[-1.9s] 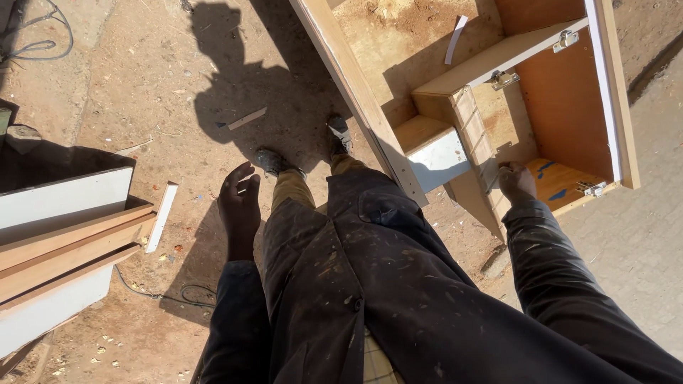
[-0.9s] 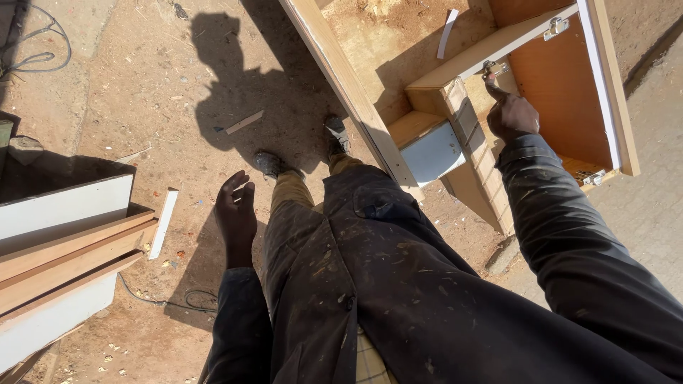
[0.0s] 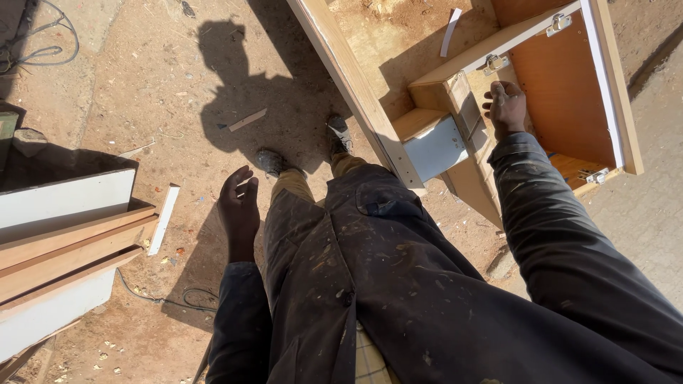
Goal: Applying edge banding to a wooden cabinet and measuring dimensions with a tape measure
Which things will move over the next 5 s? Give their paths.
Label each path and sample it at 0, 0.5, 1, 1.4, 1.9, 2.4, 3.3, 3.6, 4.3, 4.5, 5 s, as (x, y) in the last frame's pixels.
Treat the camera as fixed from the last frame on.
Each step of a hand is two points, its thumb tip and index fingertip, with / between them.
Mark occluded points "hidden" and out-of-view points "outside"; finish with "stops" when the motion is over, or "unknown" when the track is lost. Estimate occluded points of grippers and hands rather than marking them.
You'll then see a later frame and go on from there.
left hand: (255, 179)/(247, 169) (242, 193)/(234, 184) (230, 184)/(220, 175) (190, 148)/(188, 144) outside outside unknown
right hand: (494, 82)/(490, 86) (497, 44)/(494, 58) (497, 53)/(509, 65) (448, 78)/(472, 68) outside outside unknown

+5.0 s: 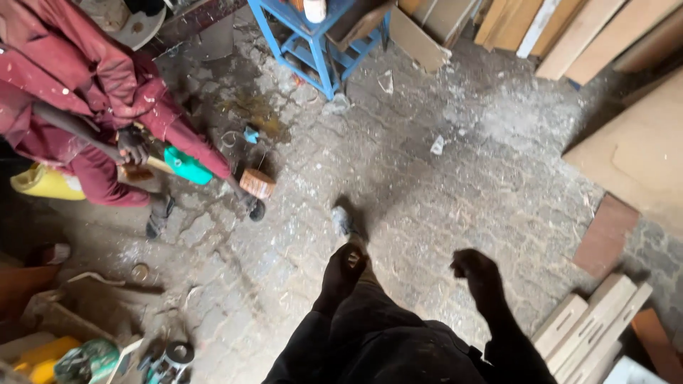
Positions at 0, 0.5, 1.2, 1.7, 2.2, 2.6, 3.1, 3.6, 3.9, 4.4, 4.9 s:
roll of white masking tape: hidden hidden outside outside outside (268, 9) (314, 78) (326, 99) (330, 89) (347, 31) (364, 20)
left hand: (369, 255)/(365, 256) (309, 104)/(310, 122) (258, 83)/(255, 83) outside/(239, 3) (220, 32)/(226, 33) outside/(218, 3) (289, 61)/(280, 76) (311, 111)/(315, 117) (322, 96)/(315, 102) (326, 19)/(331, 26) (359, 18)/(354, 31)
right hand: (459, 255)/(454, 256) (374, 109)/(379, 114) (287, 5)/(290, 20) outside outside outside (314, 13)/(319, 36) (336, 61)/(336, 67) (338, 40)/(338, 48) outside outside

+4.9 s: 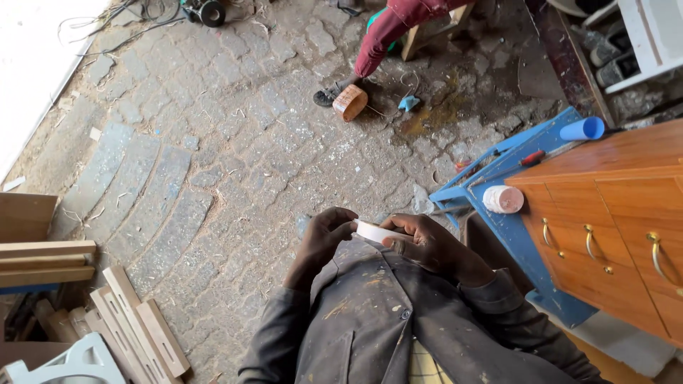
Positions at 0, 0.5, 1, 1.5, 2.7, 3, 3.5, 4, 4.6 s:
roll of white masking tape: (382, 234) (348, 223) (337, 232) (337, 236) (326, 231) (308, 227) (312, 226) (307, 227) (308, 241)
left hand: (359, 225)/(356, 217) (310, 226)/(310, 216) (260, 247)/(265, 233) (268, 257)/(274, 242) (309, 221)/(328, 221) (285, 218)/(305, 217) (291, 218)/(308, 217) (289, 219)/(305, 216) (290, 233)/(305, 232)
right hand: (383, 240)/(380, 242) (345, 239)/(339, 238) (335, 236)/(327, 243) (327, 238)/(311, 248) (607, 187)/(653, 181) (573, 192)/(617, 185) (608, 187)/(666, 184) (565, 195)/(601, 190) (519, 178)/(526, 177)

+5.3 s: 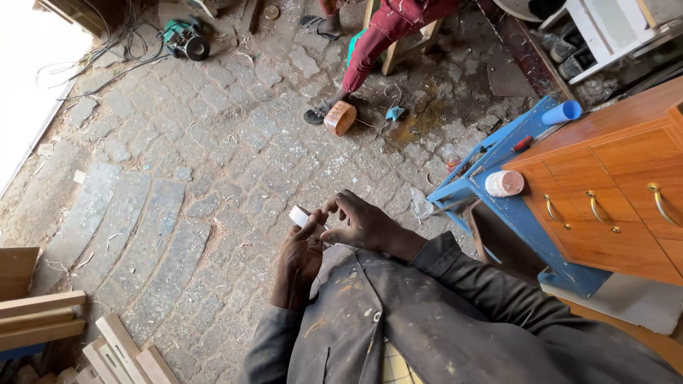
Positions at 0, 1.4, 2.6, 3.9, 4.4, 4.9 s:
roll of white masking tape: (308, 224) (330, 202) (371, 236) (372, 228) (368, 236) (361, 245)
left hand: (316, 216)/(312, 218) (330, 191)/(340, 189) (363, 253)/(373, 234) (353, 218)/(360, 200) (326, 206)/(331, 197) (305, 210)/(310, 211)
right hand: (322, 237)/(328, 213) (346, 217)/(351, 211) (374, 212)/(364, 222) (389, 200)/(377, 199) (377, 208)/(364, 209) (365, 220)/(356, 219)

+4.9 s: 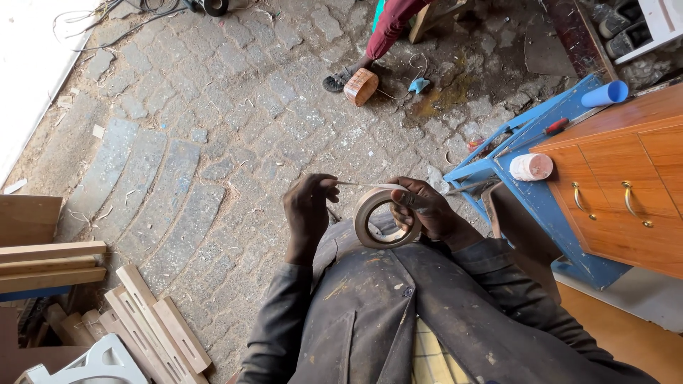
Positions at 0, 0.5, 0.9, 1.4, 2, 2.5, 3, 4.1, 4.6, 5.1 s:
roll of white masking tape: (386, 219) (396, 205) (402, 204) (408, 204) (402, 204) (404, 208) (407, 210) (379, 188) (373, 196) (375, 204)
left hand: (332, 179)/(336, 181) (360, 202)/(363, 196) (370, 205)/(373, 201) (382, 206)/(384, 197) (378, 212)/(373, 191) (381, 225)/(382, 201) (398, 227)/(401, 211) (391, 202)/(379, 197) (390, 215)/(380, 199) (391, 215)/(385, 202)
right hand: (392, 193)/(382, 192) (415, 178)/(398, 177) (424, 176)/(404, 170) (427, 179)/(409, 171) (421, 179)/(407, 177) (421, 182)/(409, 180) (421, 179)/(404, 184) (380, 192)/(383, 189) (379, 201)/(374, 186) (380, 210)/(377, 188)

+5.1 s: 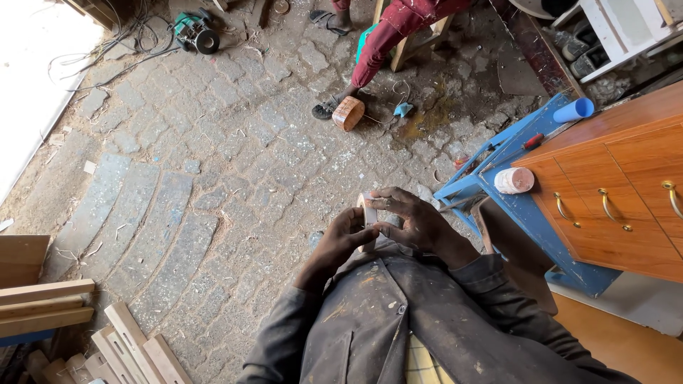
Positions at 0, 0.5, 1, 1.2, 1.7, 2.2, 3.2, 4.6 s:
roll of white masking tape: (367, 221) (367, 229) (362, 235) (363, 234) (370, 231) (369, 232) (374, 234) (458, 180)
left hand: (384, 230)/(377, 219) (355, 199)/(368, 218) (361, 208)/(363, 220) (360, 206)/(363, 217) (371, 206)/(370, 222) (368, 211)/(367, 226) (371, 208)/(373, 224) (464, 198)/(455, 183)
right hand: (372, 226)/(368, 205) (371, 228)/(366, 222) (361, 235)/(359, 230) (354, 239)/(357, 230) (372, 210)/(376, 219) (362, 228)/(363, 227) (376, 207)/(374, 216) (462, 204)/(455, 176)

